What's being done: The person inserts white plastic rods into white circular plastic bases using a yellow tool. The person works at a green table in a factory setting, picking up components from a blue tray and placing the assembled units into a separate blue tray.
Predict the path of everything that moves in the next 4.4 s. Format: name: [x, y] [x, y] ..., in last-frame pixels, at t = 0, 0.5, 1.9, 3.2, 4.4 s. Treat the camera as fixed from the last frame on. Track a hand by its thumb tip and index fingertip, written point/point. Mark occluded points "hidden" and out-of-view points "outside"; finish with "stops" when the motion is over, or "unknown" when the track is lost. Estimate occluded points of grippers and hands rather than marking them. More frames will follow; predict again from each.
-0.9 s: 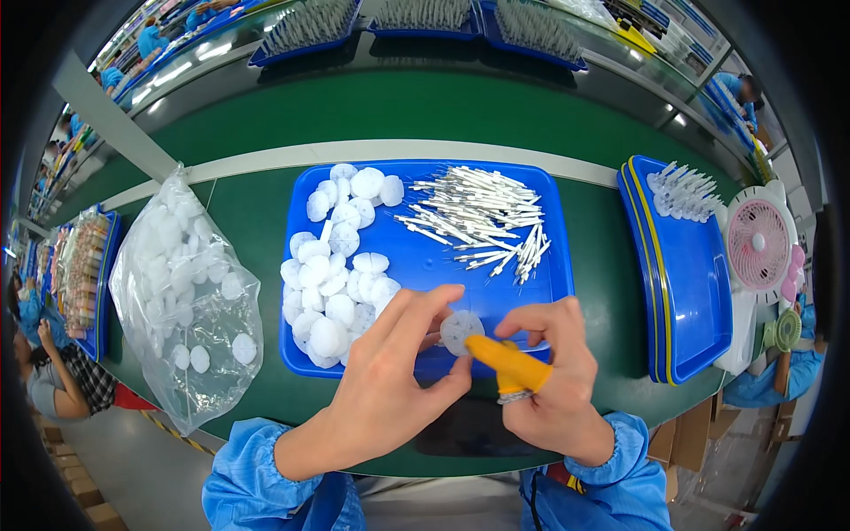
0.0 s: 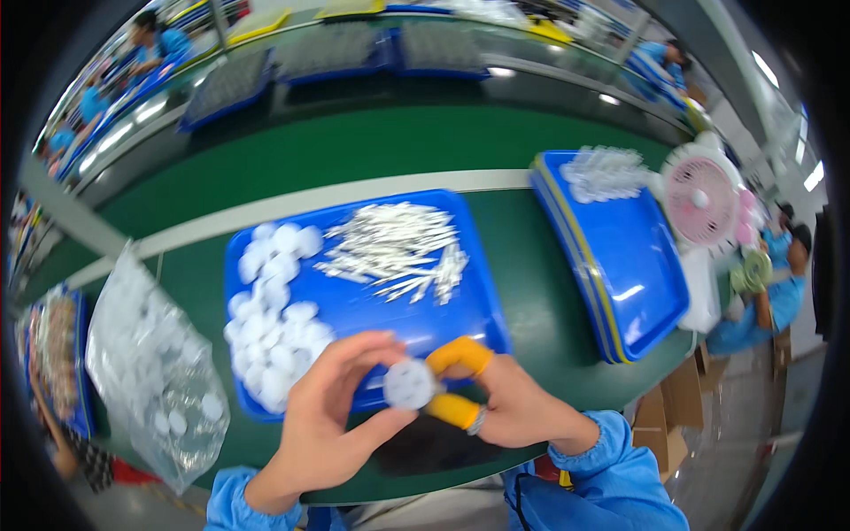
white round plastic base with rods: [409, 385] [642, 213] [633, 204] stops
white round plastic base: hidden [334, 367] [317, 370] [375, 355] [361, 351]
left hand: [411, 413]/[386, 332] [361, 370]/[354, 331] [326, 356]/[318, 350] [379, 371]/[369, 358] [363, 364]/[358, 341]
right hand: [433, 402]/[426, 363] [648, 207]/[648, 201] [443, 324]/[434, 317] [425, 389]/[401, 361] [421, 301]/[417, 286]

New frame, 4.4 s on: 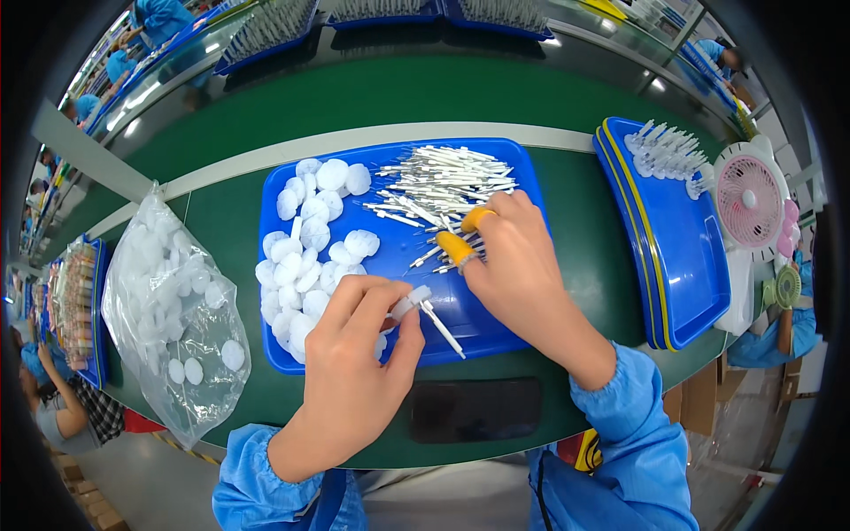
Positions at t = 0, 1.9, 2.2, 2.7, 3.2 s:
thin white plastic rod: hidden [455, 321] [461, 324] [457, 340] [454, 322]
right hand: [477, 254]/[475, 238] [520, 257]/[509, 245] [511, 272]/[495, 250] [496, 353]/[468, 322] [499, 358]/[469, 314]

